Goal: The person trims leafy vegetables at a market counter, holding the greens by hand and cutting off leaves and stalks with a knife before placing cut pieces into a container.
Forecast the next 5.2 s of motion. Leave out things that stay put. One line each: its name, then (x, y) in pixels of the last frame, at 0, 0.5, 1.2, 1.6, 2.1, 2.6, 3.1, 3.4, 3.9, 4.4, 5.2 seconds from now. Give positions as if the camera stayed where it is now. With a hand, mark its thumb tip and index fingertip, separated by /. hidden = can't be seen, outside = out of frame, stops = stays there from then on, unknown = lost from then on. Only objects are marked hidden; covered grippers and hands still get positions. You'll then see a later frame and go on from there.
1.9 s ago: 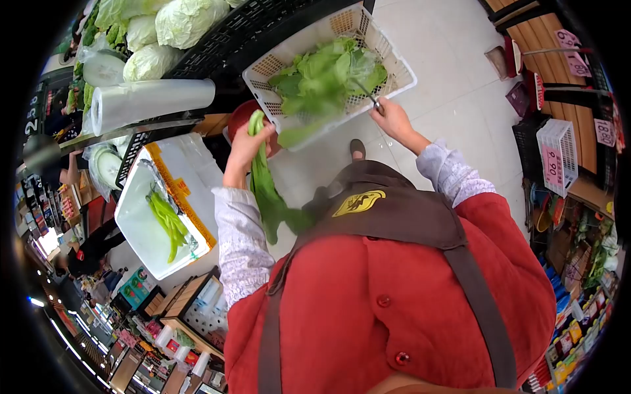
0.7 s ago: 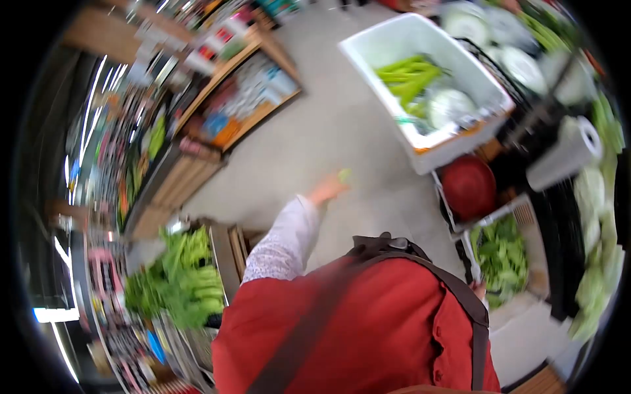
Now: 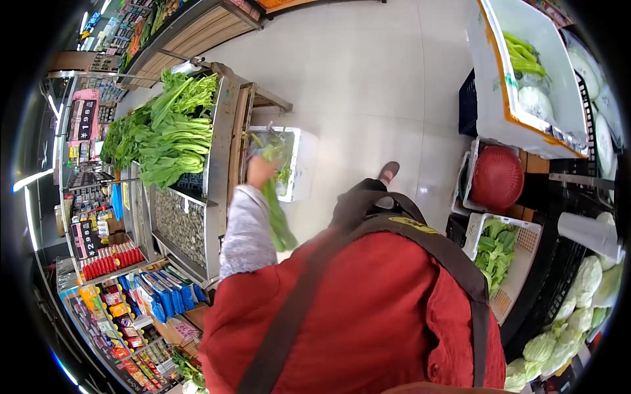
curved knife: hidden hidden (385, 189) (357, 95) (337, 73) (325, 90) (278, 78) (264, 76) (252, 50) (254, 51) (266, 43)
white plastic basket of leaf scraps: (500, 261) (478, 255) (369, 146) (326, 88) (317, 85) (309, 95) (296, 91) stops
leafy green stalk: (275, 207) (268, 195) (256, 178) (258, 177) (279, 185) (286, 180) (228, 142) (171, 165) (167, 110) (163, 114) (166, 96)
leafy green stalk: (170, 100) (170, 100) (170, 100) (170, 100) (170, 100) (170, 100) (170, 100) (170, 100) (170, 100) (160, 103) (163, 89)
left hand: (281, 160)/(271, 161) (257, 152)/(243, 140) (256, 179)/(256, 171) (257, 176)/(254, 172) (278, 168)/(276, 171) (286, 167)/(283, 170) (234, 117)/(233, 119) (192, 117)/(187, 117) (185, 89)/(181, 81) (175, 90)/(178, 83) (173, 68)/(174, 61)
right hand: (457, 240)/(455, 243) (434, 228)/(431, 233) (368, 187)/(363, 193) (346, 106)/(348, 113) (334, 85)/(338, 86) (323, 97)/(324, 98) (277, 85)/(279, 88) (263, 83)/(266, 85) (251, 57)/(252, 59) (252, 58)/(253, 62) (263, 52)/(265, 54)

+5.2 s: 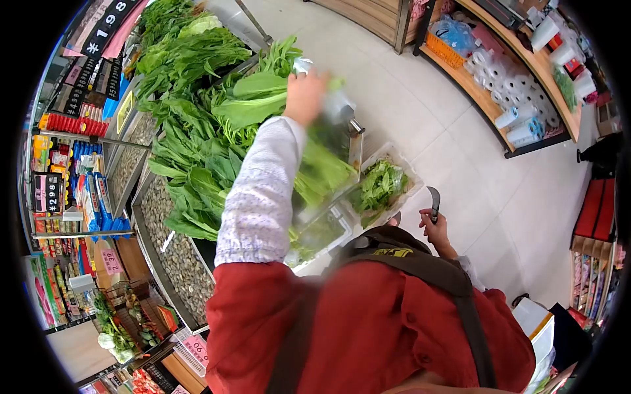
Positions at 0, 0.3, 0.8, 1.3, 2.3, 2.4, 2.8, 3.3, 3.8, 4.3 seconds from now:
curved knife: (435, 206) (438, 207) (432, 208) (423, 203) (291, 214) (292, 213) (298, 205) (333, 201) (414, 179) (412, 209)
leafy green stalk: hidden hidden hidden hidden (251, 207) (251, 207) (252, 203) (261, 213) (354, 249) (353, 223)
left hand: (316, 86)/(327, 76) (325, 95)/(330, 80) (314, 101)/(327, 78) (314, 124)/(317, 97) (279, 248)/(275, 242) (283, 244)/(278, 238) (281, 238)/(282, 237) (275, 254)/(273, 250) (377, 223)/(374, 210) (395, 199)/(389, 193)
right hand: (423, 215)/(420, 213) (426, 216)/(424, 215) (420, 218)/(418, 216) (413, 218)/(411, 216) (287, 235)/(294, 215) (288, 232)/(294, 214) (292, 229)/(294, 215) (317, 227)/(316, 219) (395, 208)/(392, 202) (405, 212)/(412, 208)

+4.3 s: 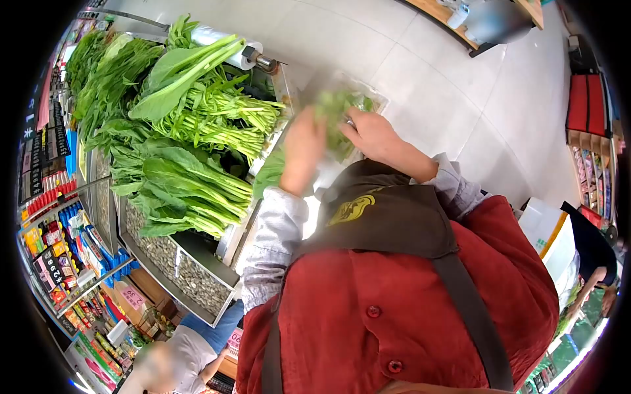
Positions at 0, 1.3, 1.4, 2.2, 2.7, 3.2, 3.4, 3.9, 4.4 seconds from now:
curved knife: (349, 120) (374, 97) (368, 106) (354, 117) (263, 149) (234, 147) (226, 119) (264, 53) (351, 18)
leafy green stalk: (286, 158) (222, 139) (197, 125) (176, 92) (187, 78) stops
leafy green stalk: hidden hidden hidden hidden (192, 178) (189, 165) (181, 149) (185, 119) (273, 133)
left hand: (324, 115)/(317, 112) (285, 87)/(277, 84) (255, 74)/(250, 64) (218, 51)/(212, 32) (230, 207)/(228, 206) (230, 215)/(225, 211) (229, 206)/(223, 206) (178, 200)/(168, 204) (312, 92)/(313, 85)
right hand: (340, 126)/(351, 120) (373, 105)/(382, 106) (368, 115)/(377, 117) (356, 128)/(367, 129) (266, 170)/(268, 161) (236, 179)/(238, 166) (228, 153)/(233, 142) (261, 97)/(257, 86) (328, 57)/(326, 43)

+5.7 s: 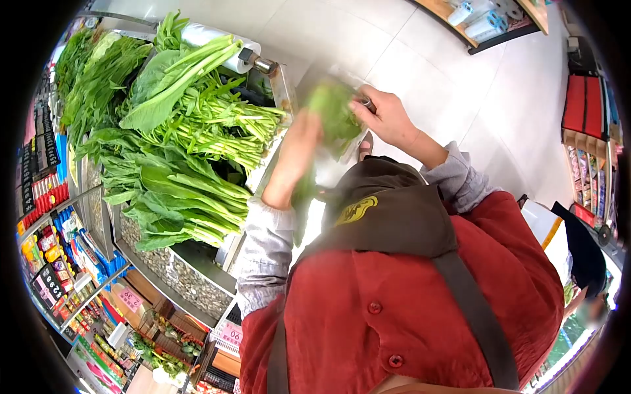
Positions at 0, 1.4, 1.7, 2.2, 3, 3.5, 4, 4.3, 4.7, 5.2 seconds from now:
curved knife: (363, 101) (363, 117) (364, 117) (376, 123) (369, 129) (388, 128) (384, 135) (374, 133) (357, 137) (241, 188)
leafy green stalk: (311, 163) (307, 158) (325, 164) (320, 158) (148, 111) (145, 95) (168, 89) (163, 91) (173, 89) (173, 89)
leafy green stalk: hidden hidden hidden hidden hidden hidden hidden hidden (166, 187) (183, 202)
left hand: (316, 114)/(322, 110) (348, 124)/(337, 123) (332, 112)/(341, 120) (319, 103)/(335, 121) (215, 92)/(200, 70) (215, 69)/(204, 46) (220, 54)/(216, 40) (221, 58)/(208, 39) (209, 181)/(204, 182) (215, 216)/(201, 217)
right hand: (350, 108)/(358, 101) (357, 121)/(368, 117) (360, 119)/(368, 116) (373, 127)/(380, 127) (370, 138)/(373, 137) (387, 135)/(391, 135) (384, 143)/(392, 145) (373, 143)/(382, 145) (356, 150)/(358, 146) (244, 206)/(243, 194)

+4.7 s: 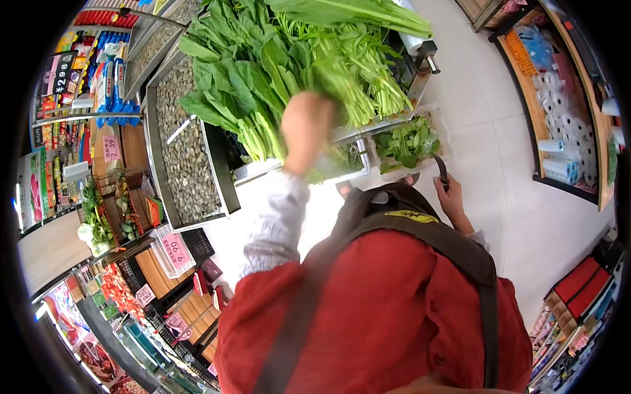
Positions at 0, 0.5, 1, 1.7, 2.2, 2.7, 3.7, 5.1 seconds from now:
curved knife: (443, 171) (332, 131) (350, 130) (483, 151) (450, 171) (451, 162) hidden (467, 149)
leafy green stalk: (281, 71) (282, 97) (280, 102) (434, 169) (428, 178) (442, 156) (446, 176) (448, 171)
left hand: (326, 102)/(319, 98) (288, 134)/(271, 125) (309, 136)/(310, 129) (428, 161)/(427, 151) (435, 155)/(435, 159) (434, 143)/(431, 138) (443, 141)/(444, 154) (450, 152)/(446, 164)
right hand: (436, 179)/(437, 179) (322, 147)/(328, 137) (333, 155)/(333, 146) (471, 158)/(463, 161) (445, 167)/(449, 167) (446, 162)/(451, 164) (444, 159)/(449, 155) (463, 145)/(468, 144)

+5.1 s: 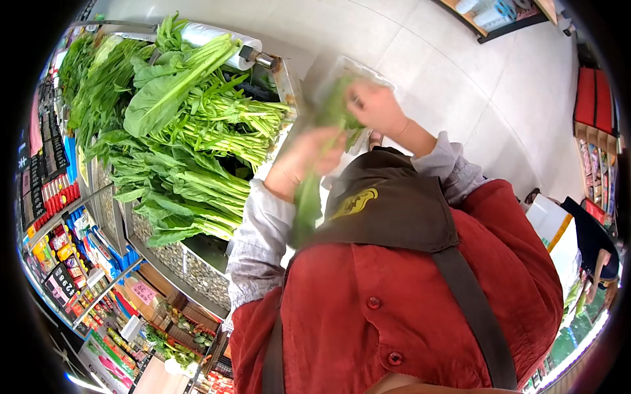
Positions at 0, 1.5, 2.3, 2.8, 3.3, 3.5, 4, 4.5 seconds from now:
curved knife: (354, 99) (349, 118) (319, 144) (254, 185) (259, 144) (297, 123) (358, 113) hidden
leafy green stalk: (314, 167) (165, 98) (184, 84) stops
leafy green stalk: hidden hidden (195, 183) (210, 187) (193, 192) (202, 218) (312, 175) (324, 153)
left hand: (333, 124)/(338, 139) (210, 52)/(202, 34) (233, 200)/(236, 186) (237, 221)/(227, 208) (217, 246)/(199, 248) (252, 212)/(231, 195) (330, 131)/(317, 112) (340, 112)/(329, 107)
right hand: (347, 100)/(352, 94) (352, 132)/(356, 131) (320, 156)/(321, 154) (256, 202)/(256, 186) (263, 179)/(256, 168) (291, 165)/(278, 156) (346, 120)/(355, 112) (351, 112)/(363, 108)

